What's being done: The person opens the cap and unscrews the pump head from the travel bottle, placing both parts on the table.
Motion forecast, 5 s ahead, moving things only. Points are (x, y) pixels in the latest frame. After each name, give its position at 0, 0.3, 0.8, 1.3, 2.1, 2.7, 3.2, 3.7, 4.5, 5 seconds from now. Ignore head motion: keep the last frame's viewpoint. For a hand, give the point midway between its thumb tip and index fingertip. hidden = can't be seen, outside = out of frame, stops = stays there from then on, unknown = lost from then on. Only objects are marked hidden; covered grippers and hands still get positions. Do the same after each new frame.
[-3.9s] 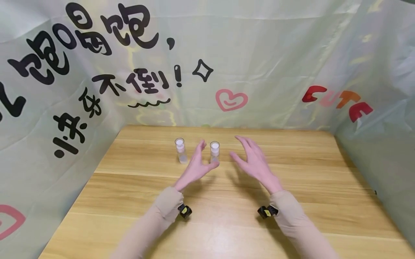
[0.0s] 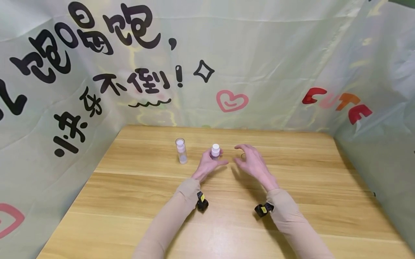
right hand: (238, 154) (231, 152) (215, 144) (214, 149) stops

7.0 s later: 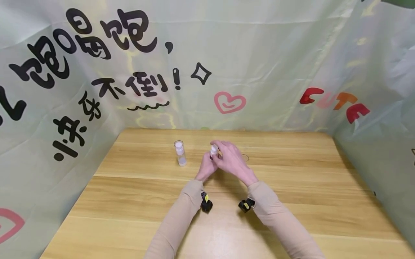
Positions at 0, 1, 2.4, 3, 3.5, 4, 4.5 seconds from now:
white pump head: (214, 150) (213, 152) (213, 154) (213, 153) (213, 151) (224, 144) (225, 151)
right hand: (215, 151) (212, 154) (214, 155) (215, 154) (210, 153) (223, 143) (232, 156)

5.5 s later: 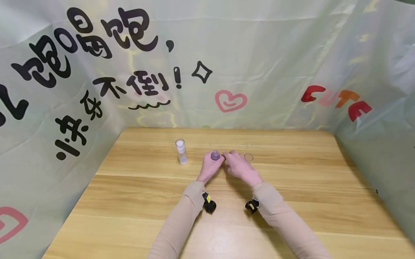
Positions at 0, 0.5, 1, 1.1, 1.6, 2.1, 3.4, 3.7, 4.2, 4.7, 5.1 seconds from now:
white pump head: (226, 163) (227, 164) (226, 164) (226, 164) (227, 167) (224, 176) (226, 174) (226, 174) (226, 171) (230, 162) (229, 162)
right hand: (228, 162) (228, 164) (227, 164) (227, 164) (223, 166) (223, 165) (220, 155) (224, 155) (229, 162) (232, 156) (231, 155)

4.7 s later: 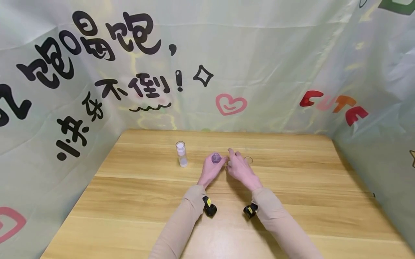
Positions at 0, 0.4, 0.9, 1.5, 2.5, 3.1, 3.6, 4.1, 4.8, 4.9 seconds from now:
small clear travel bottle with white pump: (182, 156) (182, 156) (182, 156) (182, 156) (182, 155) (203, 165) (214, 171) (217, 173) stops
clear plastic cap: (180, 146) (180, 146) (180, 146) (180, 146) (180, 146) (203, 156) (216, 163) (218, 164) (225, 156) (229, 153)
left hand: (229, 159) (227, 158) (225, 157) (192, 143) (192, 156) (212, 167) (225, 173) (227, 172) (229, 175) (229, 176)
right hand: (232, 158) (231, 158) (244, 155) (256, 154) (253, 158) (236, 159) (218, 164) (217, 166) (224, 157) (228, 154)

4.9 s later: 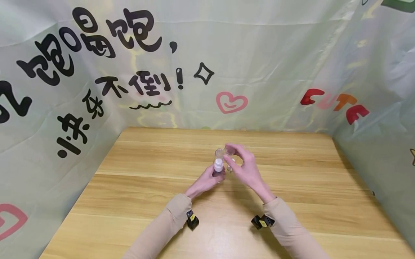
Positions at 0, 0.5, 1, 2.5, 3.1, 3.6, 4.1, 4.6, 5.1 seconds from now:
clear plastic cap: (230, 151) (245, 152) (242, 162) (242, 169) (242, 170) (243, 171) (243, 173) hidden hidden
right hand: (228, 152) (244, 152) (241, 164) (241, 172) (241, 173) (241, 175) (233, 171) (223, 169) (224, 172)

